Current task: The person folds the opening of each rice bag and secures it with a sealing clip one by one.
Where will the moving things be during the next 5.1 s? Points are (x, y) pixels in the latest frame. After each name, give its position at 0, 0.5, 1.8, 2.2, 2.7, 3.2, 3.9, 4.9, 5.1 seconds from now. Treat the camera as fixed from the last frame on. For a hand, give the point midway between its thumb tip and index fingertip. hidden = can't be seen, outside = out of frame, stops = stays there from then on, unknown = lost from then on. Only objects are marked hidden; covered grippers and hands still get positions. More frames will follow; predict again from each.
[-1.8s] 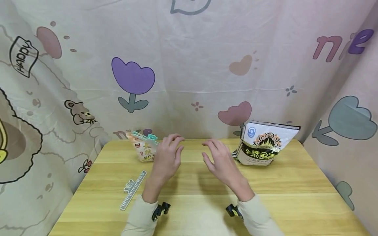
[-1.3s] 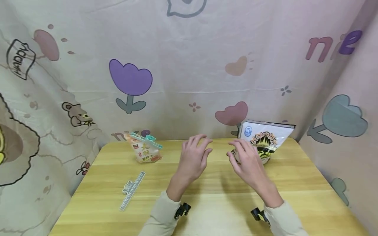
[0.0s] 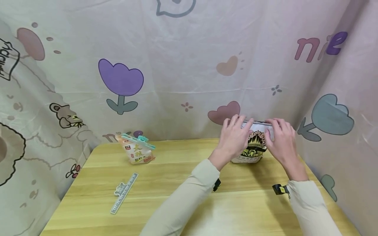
white rice bag with black and yellow label: (254, 142) (256, 145) (244, 149) (230, 153) (212, 157) (195, 161) (188, 161) stops
left hand: (251, 125) (251, 129) (235, 136) (222, 138) (203, 143) (185, 148) (177, 147) (172, 147) (173, 146)
right hand: (266, 126) (266, 127) (249, 134) (235, 136) (216, 140) (197, 146) (189, 144) (194, 142) (198, 146)

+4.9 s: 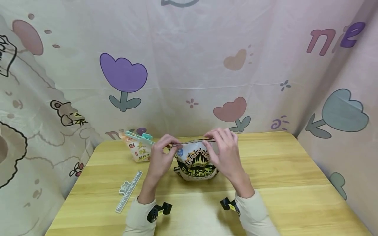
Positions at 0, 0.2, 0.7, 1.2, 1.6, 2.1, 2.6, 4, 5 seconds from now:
right hand: (201, 141) (205, 145) (213, 140) (217, 139) (213, 139) (183, 144) (187, 140) stops

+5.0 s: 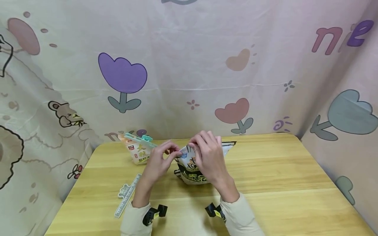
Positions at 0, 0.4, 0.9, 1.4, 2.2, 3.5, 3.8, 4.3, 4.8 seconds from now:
left hand: (176, 153) (173, 156) (177, 153) (178, 153) (169, 158) (122, 179) (123, 175) (121, 183) (121, 189)

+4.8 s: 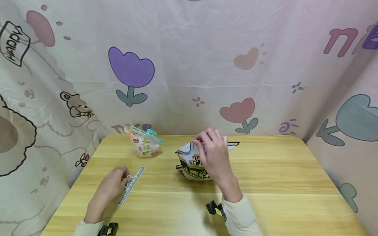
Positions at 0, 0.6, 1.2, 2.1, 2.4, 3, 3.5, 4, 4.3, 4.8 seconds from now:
long white sealing clip: (131, 185) (129, 185) (128, 180) (134, 164) (135, 161) (143, 153) (146, 151) (150, 150) (152, 148) (163, 150)
left hand: (124, 180) (124, 177) (121, 175) (125, 159) (127, 156) (133, 153) (138, 152) (146, 151) (149, 151) (157, 150)

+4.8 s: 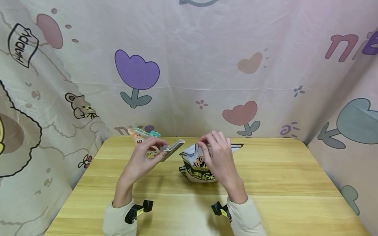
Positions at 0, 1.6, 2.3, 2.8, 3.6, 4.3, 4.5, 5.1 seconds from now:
long white sealing clip: (171, 150) (181, 149) (187, 151) (188, 150) (192, 149) (193, 148) (193, 148) hidden
left hand: (162, 151) (169, 145) (176, 147) (178, 146) (182, 145) (183, 144) (184, 144) (205, 143)

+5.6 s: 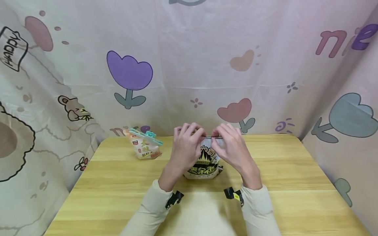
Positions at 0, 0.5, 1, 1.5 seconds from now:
white rice bag with black and yellow label: (203, 158) (200, 150) (195, 138) (192, 135)
left hand: (200, 137) (196, 124) (189, 115) (186, 112)
right hand: (209, 139) (204, 125) (197, 116) (194, 113)

